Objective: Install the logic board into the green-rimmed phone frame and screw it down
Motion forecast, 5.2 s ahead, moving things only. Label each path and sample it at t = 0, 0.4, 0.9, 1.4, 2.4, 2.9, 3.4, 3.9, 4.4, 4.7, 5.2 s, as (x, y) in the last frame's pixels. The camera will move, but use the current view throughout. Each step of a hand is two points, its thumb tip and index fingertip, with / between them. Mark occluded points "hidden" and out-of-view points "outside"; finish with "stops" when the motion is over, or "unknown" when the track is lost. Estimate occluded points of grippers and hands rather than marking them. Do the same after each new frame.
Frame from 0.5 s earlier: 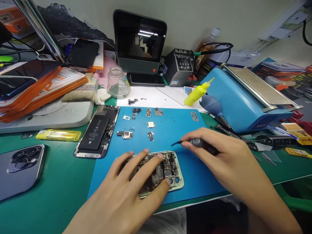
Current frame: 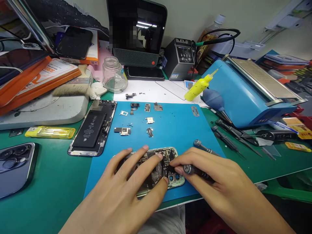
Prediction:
green-rimmed phone frame: (154, 171) (151, 171) (150, 171) (151, 171) (153, 169) (154, 163) (154, 162) (153, 162) (151, 162) stops
dark screwdriver with white rings: (196, 172) (190, 174) (185, 187) (186, 197) (268, 140) (268, 136) hidden hidden hidden hidden hidden
light gray screwdriver: (206, 149) (206, 149) (206, 149) (206, 149) (206, 149) (206, 149) (199, 111) (213, 139) (188, 151) stops
left hand: (147, 192)/(166, 178) (143, 188)/(167, 176) (149, 190)/(167, 175) (155, 192)/(163, 173) (150, 182)/(169, 172) (151, 172)/(169, 163) (156, 173)/(171, 164) (153, 172)/(171, 164) (151, 172)/(167, 167) (154, 172)/(169, 164) (153, 170)/(166, 163)
right hand: (181, 162)/(169, 167) (178, 166)/(169, 170) (190, 179)/(168, 169) (192, 190)/(170, 173) (247, 131)/(280, 105) (245, 130)/(276, 114) (191, 114)/(188, 110) (215, 124)/(217, 105) (192, 138)/(190, 120) stops

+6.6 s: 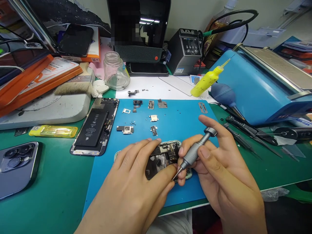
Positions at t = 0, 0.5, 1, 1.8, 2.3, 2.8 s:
left hand: (167, 174)/(173, 166) (154, 172)/(174, 165) stops

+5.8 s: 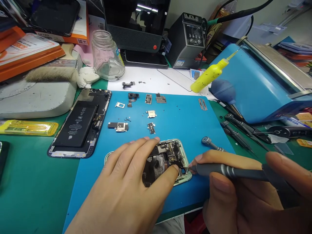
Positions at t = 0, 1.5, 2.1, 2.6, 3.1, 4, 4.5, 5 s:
dark screwdriver with white rings: (232, 172) hidden hidden (228, 181) (235, 188) hidden hidden hidden
light gray screwdriver: (213, 145) (213, 145) (213, 145) (213, 145) (213, 145) (226, 151) (233, 123) (224, 125)
left hand: (147, 177)/(175, 165) (159, 174)/(176, 164) (153, 174)/(176, 166) (153, 175)/(177, 166) (147, 175)/(175, 165) (151, 175)/(179, 166) (148, 179)/(177, 169) (146, 175)/(173, 168)

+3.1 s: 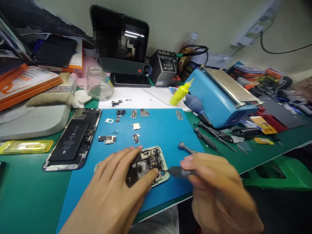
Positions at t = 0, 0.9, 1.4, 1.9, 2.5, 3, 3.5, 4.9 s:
dark screwdriver with white rings: (183, 172) hidden hidden hidden hidden (207, 148) stops
light gray screwdriver: (188, 150) (191, 151) (189, 130) (187, 131) (189, 141) (172, 132) stops
blue-gray fluted screwdriver: (207, 140) (207, 140) (207, 140) (207, 140) (207, 140) (207, 140) (187, 123) (166, 159)
left hand: (133, 179)/(157, 167) (137, 179)/(159, 167) (135, 183)/(157, 171) (133, 180)/(155, 170) (135, 183)/(159, 171) (133, 181)/(157, 170) (135, 179)/(155, 169) (147, 181)/(154, 170)
right hand: (205, 165)/(214, 156) (193, 152)/(189, 146) (192, 125)/(192, 120) (193, 127)/(193, 112) (190, 141)/(187, 137) (211, 137)/(207, 139) (182, 122)/(186, 115) (174, 148)/(171, 129)

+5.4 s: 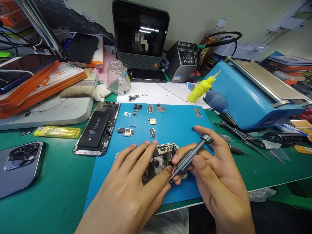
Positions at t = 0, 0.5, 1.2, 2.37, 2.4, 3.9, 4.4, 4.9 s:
blue-gray fluted screwdriver: (188, 159) (188, 160) (188, 162) (190, 163) (190, 163) (195, 161) (188, 157) (203, 154)
left hand: (164, 176)/(171, 165) (162, 176)/(170, 166) (168, 178)/(171, 167) (159, 178)/(171, 165) (159, 178)/(171, 164) (156, 174)/(171, 165) (155, 178)/(170, 167) (168, 182)/(171, 168)
right hand: (197, 148)/(193, 127) (196, 149)/(195, 128) (194, 152)/(197, 131) (198, 152)/(198, 130) (198, 152)/(198, 130) (180, 169)/(187, 152) (184, 160)/(200, 140) (197, 153)/(223, 126)

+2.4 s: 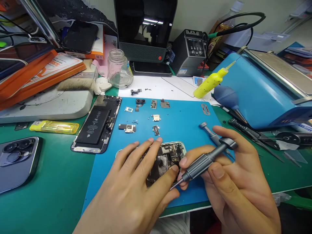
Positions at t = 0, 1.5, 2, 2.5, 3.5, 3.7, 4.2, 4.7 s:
blue-gray fluted screwdriver: (201, 165) (207, 164) (201, 160) (220, 158) (205, 164) (204, 165) (204, 166) (224, 166)
left hand: (164, 180)/(177, 165) (160, 175)/(176, 165) (159, 179)/(175, 168) (173, 184)/(176, 168) (168, 181)/(175, 168) (169, 181)/(175, 168) (173, 186)/(176, 167) (168, 181)/(175, 168)
right hand: (210, 153)/(209, 129) (187, 171)/(197, 154) (193, 161)/(218, 141) (209, 155)/(244, 124) (203, 155)/(224, 130) (200, 156)/(221, 130) (203, 160)/(222, 131) (195, 169)/(227, 148)

